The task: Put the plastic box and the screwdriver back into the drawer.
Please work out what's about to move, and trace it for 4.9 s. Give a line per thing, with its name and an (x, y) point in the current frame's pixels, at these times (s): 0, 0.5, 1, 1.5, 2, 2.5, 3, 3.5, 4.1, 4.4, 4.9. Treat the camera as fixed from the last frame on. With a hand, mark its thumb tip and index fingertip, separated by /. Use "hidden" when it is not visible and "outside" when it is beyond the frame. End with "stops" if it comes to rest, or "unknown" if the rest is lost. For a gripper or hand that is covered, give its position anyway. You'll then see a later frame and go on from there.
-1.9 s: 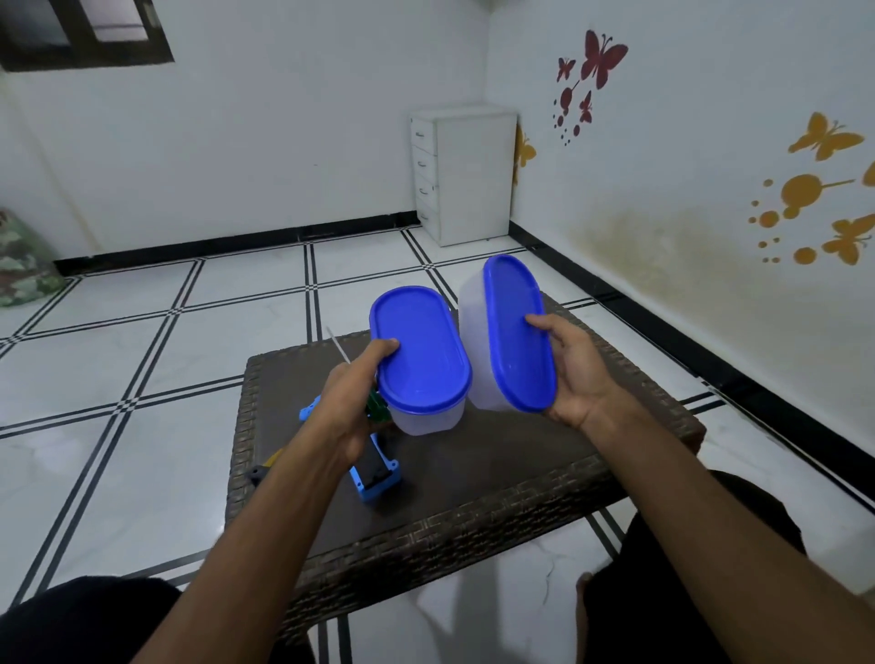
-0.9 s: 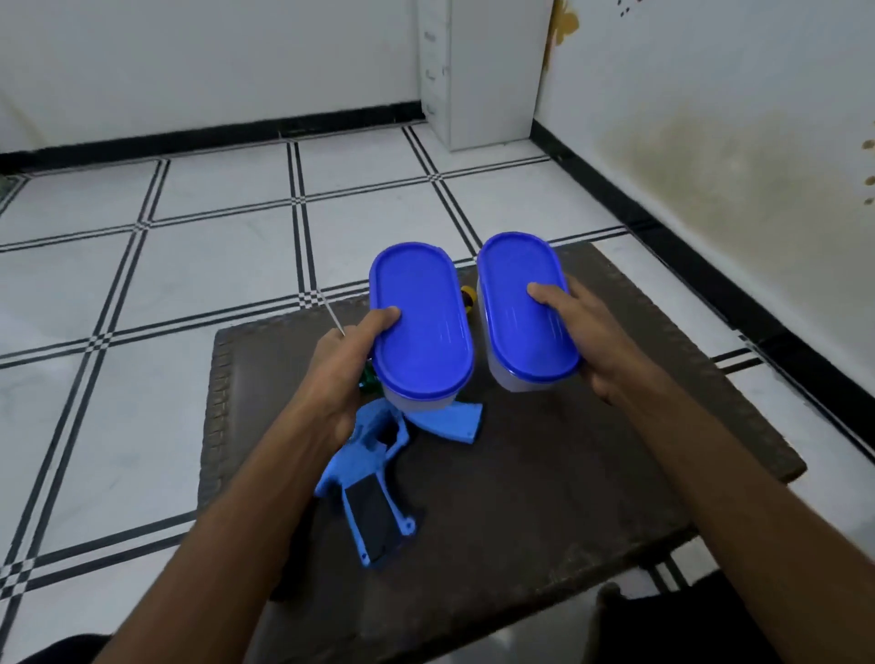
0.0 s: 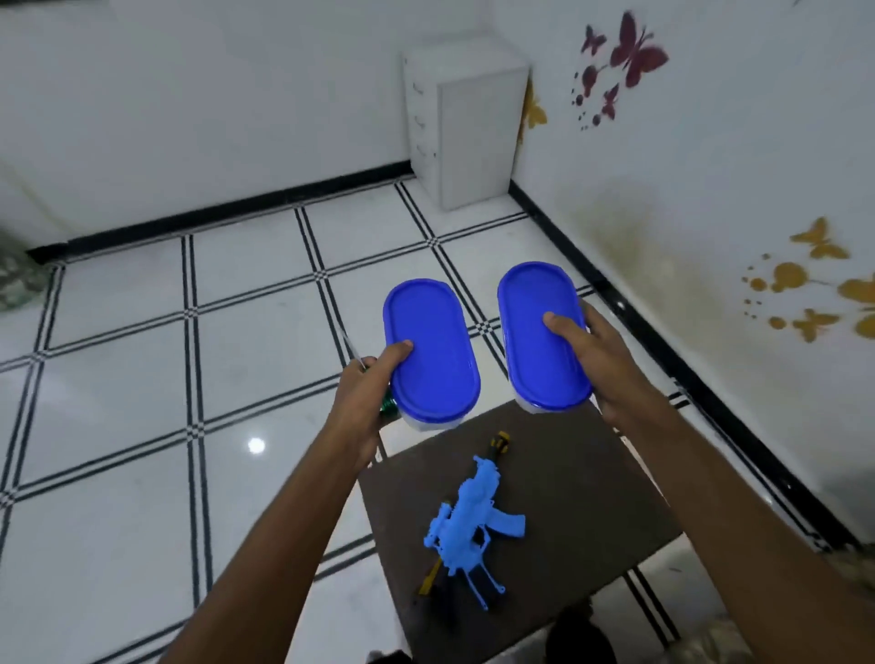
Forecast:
plastic box with blue lid: (431, 352) (316, 277) outside outside outside outside outside outside (364, 27) (368, 35) (371, 33)
plastic box with blue lid: (544, 337) (504, 243) (225, 222) outside (124, 18) outside outside outside (391, 65) (400, 76) (389, 81)
green-handled screwdriver: (375, 387) (233, 335) outside outside outside outside outside outside (347, 23) (353, 29) (357, 28)
left hand: (413, 345)/(405, 362) (278, 261)/(291, 286) outside outside outside outside outside outside (360, 19)/(356, 31) (364, 31)/(361, 35) (367, 27)/(364, 34)
right hand: (547, 314)/(553, 299) (509, 201)/(520, 192) (192, 163)/(256, 154) outside/(10, 79) outside outside outside outside (395, 56)/(410, 60) (405, 68)/(419, 73) (394, 73)/(403, 79)

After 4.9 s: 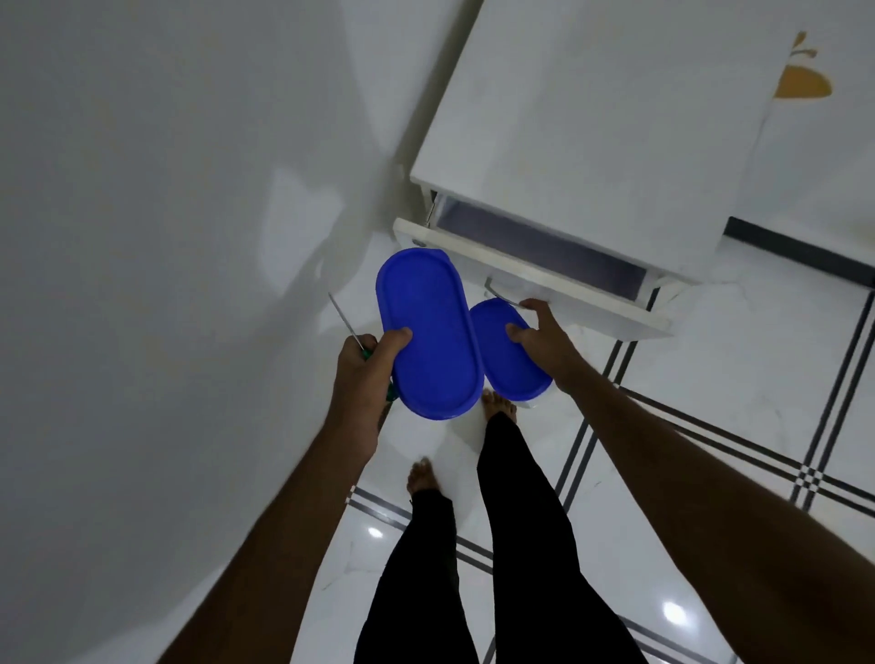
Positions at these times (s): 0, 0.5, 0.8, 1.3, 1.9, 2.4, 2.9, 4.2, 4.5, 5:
plastic box with blue lid: (429, 333) (353, 441) (339, 441) (381, 354) (486, 286) (490, 285) (511, 292) (502, 289) (506, 290) (505, 295)
plastic box with blue lid: (510, 350) (437, 489) (420, 563) (521, 456) (575, 313) (569, 273) (597, 260) (593, 275) stops
green-handled screwdriver: (366, 352) (278, 464) (255, 469) (288, 376) (430, 277) (450, 266) (477, 262) (471, 269) stops
white drawer with metal handle: (530, 268) (514, 311) (510, 322) stops
left hand: (406, 333)/(397, 342) (331, 433)/(325, 435) (314, 433)/(306, 435) (358, 347)/(347, 355) (469, 282)/(448, 289) (475, 284)/(457, 283) (500, 276)/(479, 279) (485, 339)/(482, 301) (478, 342)/(493, 295) (469, 324)/(472, 273)
right hand: (507, 325)/(517, 303) (461, 417)/(483, 388) (462, 453)/(466, 436) (556, 357)/(563, 338) (565, 329)/(578, 306) (571, 315)/(600, 286) (590, 334)/(615, 293) (519, 411)/(528, 388) (514, 431)/(521, 404) (515, 425)/(522, 401)

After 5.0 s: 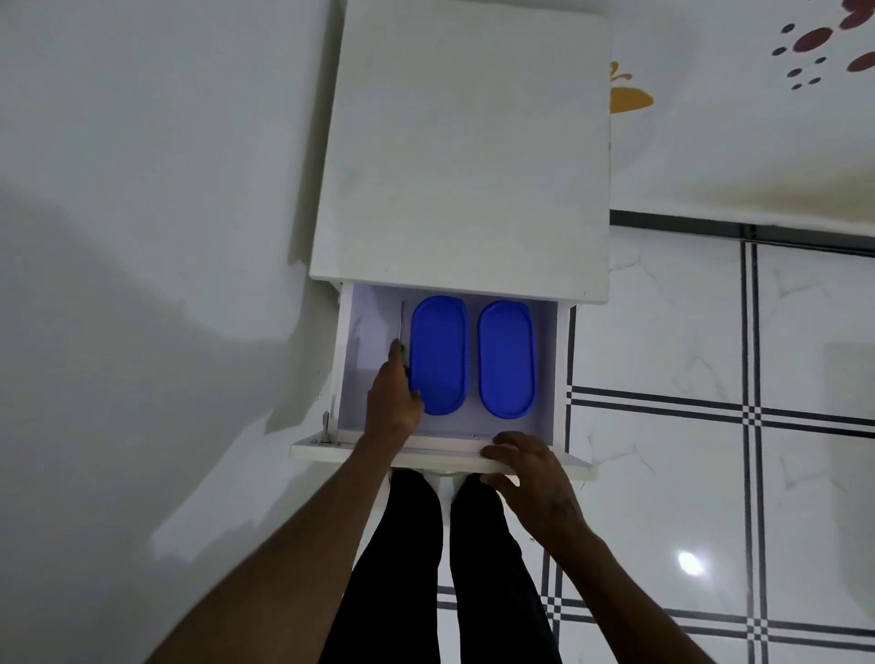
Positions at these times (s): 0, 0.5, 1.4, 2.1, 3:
plastic box with blue lid: (439, 355) (421, 365) (434, 362) (436, 326) hidden
white drawer with metal handle: (451, 376) (451, 376) (451, 376) (453, 351) (459, 296)
left hand: (413, 391)/(401, 341) (398, 388)/(379, 364) (409, 388)/(386, 359) (430, 413)/(432, 425) (360, 287)/(423, 300)
right hand: (487, 481)/(486, 453) (487, 480)/(484, 453) (486, 474)/(482, 446) (487, 425)/(495, 400) (555, 334)/(532, 319)

